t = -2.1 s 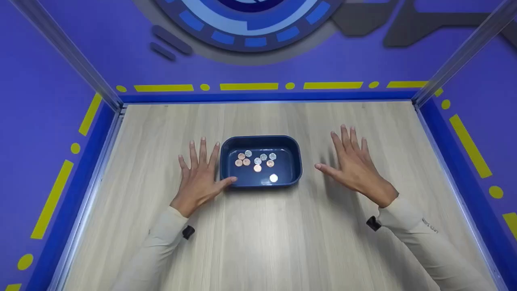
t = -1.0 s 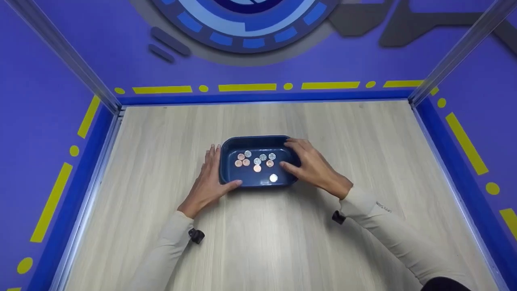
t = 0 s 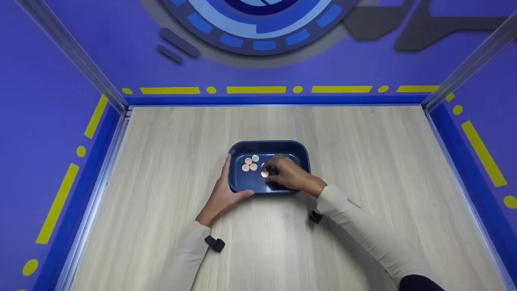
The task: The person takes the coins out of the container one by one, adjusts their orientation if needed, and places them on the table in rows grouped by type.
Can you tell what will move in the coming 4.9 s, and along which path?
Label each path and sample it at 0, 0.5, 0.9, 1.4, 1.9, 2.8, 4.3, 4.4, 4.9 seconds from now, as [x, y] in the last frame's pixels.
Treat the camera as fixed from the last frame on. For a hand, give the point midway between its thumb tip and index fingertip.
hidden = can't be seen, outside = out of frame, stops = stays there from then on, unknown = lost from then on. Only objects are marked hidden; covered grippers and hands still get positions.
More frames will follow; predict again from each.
copper coin: [265, 174] [264, 173] [264, 173] [267, 171] [284, 170] [309, 175] [320, 181] stops
right hand: [267, 177] [266, 176] [267, 177] [270, 176] [285, 173] [310, 178] [323, 185] [322, 184] [322, 178]

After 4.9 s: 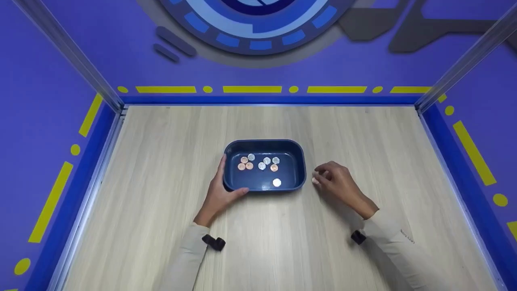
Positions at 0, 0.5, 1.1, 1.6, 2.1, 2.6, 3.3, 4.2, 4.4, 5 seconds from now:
silver coin: [277, 183] [277, 183] [277, 183] [277, 183] [277, 183] [275, 181] hidden [289, 178] [294, 179] [301, 181]
right hand: [317, 177] [303, 170] [285, 173] [279, 182] [279, 184] [279, 184] [277, 179] [291, 180] [295, 181] [305, 183]

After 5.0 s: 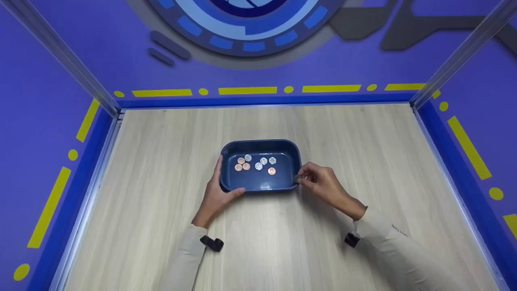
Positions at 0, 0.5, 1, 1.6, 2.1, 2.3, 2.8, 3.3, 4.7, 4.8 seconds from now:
silver coin: [297, 180] [308, 183] [311, 190] stops
right hand: [301, 182] [313, 187] [316, 193] [316, 190] [315, 187] [313, 179] [297, 169] [283, 169] [274, 172] [275, 172]

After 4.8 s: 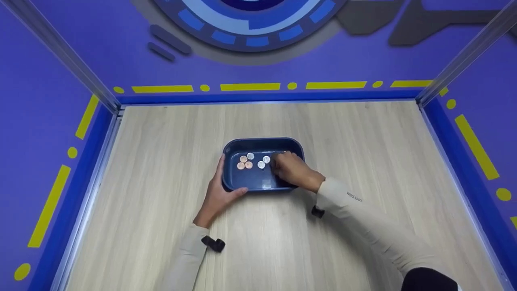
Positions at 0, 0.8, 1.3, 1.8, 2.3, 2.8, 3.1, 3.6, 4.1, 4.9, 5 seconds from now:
copper coin: [275, 169] [285, 167] [296, 167] [302, 168] [306, 170] [313, 172] [318, 175] [325, 179] stops
right hand: [278, 171] [287, 170] [299, 169] [304, 170] [308, 173] [316, 176] [321, 179] [327, 182] [327, 181] stops

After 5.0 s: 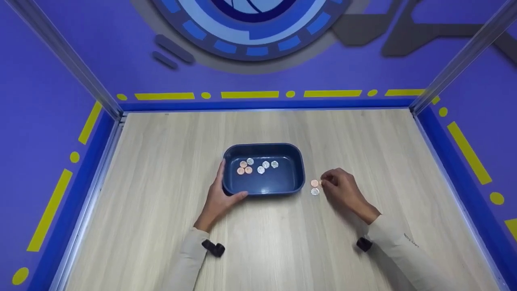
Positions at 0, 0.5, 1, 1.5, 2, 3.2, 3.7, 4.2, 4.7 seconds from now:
silver coin: [275, 164] [275, 164] [275, 164] [275, 164] [275, 164] hidden hidden [293, 169] [305, 171]
right hand: [324, 183] [319, 168] [299, 164] [283, 166] [277, 167] [276, 171] [282, 174] [294, 175] [307, 174]

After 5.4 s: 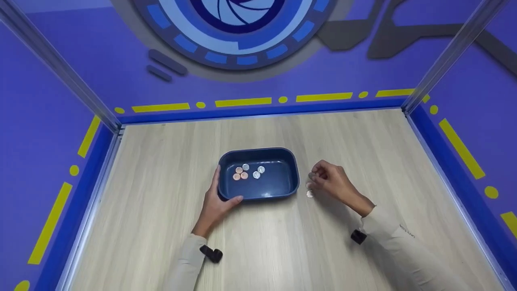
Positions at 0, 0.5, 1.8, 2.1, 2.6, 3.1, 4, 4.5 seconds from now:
silver coin: [312, 175] [321, 184] [319, 192] [318, 192] [318, 192] [318, 192] hidden hidden
right hand: [315, 179] [324, 186] [322, 196] [321, 188] [304, 175] [287, 170] [268, 175] [264, 174]

